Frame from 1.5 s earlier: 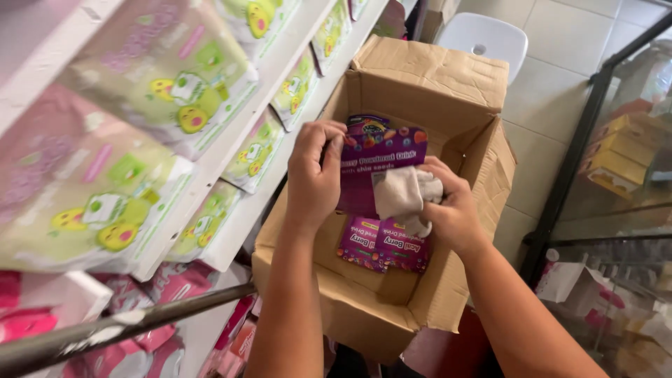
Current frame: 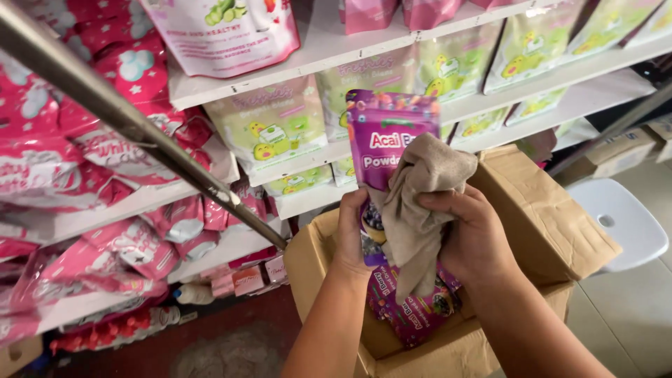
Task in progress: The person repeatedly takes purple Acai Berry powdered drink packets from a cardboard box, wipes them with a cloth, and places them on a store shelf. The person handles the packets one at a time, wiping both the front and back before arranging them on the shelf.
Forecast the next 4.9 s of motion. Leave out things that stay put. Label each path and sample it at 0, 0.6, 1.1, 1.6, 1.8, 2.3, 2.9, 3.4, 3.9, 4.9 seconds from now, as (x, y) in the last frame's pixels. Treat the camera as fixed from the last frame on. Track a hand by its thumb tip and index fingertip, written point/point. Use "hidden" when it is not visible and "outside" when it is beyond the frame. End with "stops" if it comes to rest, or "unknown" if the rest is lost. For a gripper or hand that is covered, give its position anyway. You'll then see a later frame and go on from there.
purple Acai Berry drink pouch: (391, 176) (364, 175) (351, 173) (355, 160) (343, 158) (353, 148) (352, 140) (357, 131) (353, 148) (329, 127)
beige wiping cloth: (422, 205) (404, 188) (387, 137) (330, 142) (420, 104) (405, 113) (406, 107) (414, 107) (423, 108) (279, 201)
left hand: (362, 190)/(393, 177) (313, 172)/(334, 161) (305, 179)/(329, 166) (312, 172)/(327, 151) (297, 166)/(320, 152) (311, 150)/(339, 134) (317, 152)/(339, 136) (398, 187)/(383, 143) (289, 156)/(322, 147) (292, 158)/(302, 146)
right hand: (429, 200)/(416, 176) (404, 172)/(412, 122) (395, 145)/(378, 108) (344, 170)/(317, 134) (432, 109)/(431, 69) (422, 119)/(417, 82) (416, 114)/(421, 78) (398, 111)/(390, 94) (422, 88)/(430, 60) (325, 221)/(275, 215)

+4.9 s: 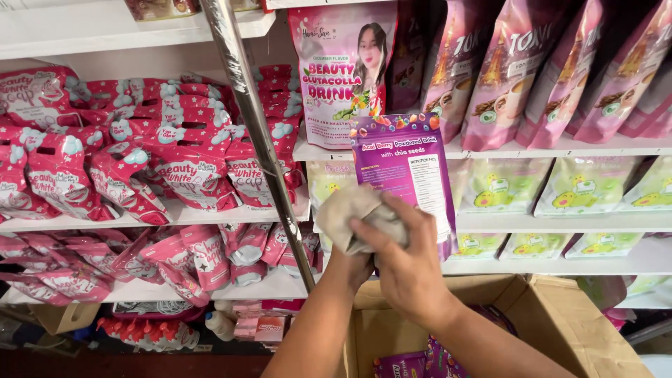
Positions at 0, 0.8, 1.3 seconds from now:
purple Acai Berry drink pouch: (404, 187) (412, 180) (419, 186)
beige wiping cloth: (359, 218) (445, 226) (484, 195)
left hand: (371, 201)/(380, 195) (424, 215)/(421, 174) (352, 192)/(362, 196)
right hand: (385, 247)/(356, 224) (419, 185)/(437, 154) (463, 171)/(472, 152)

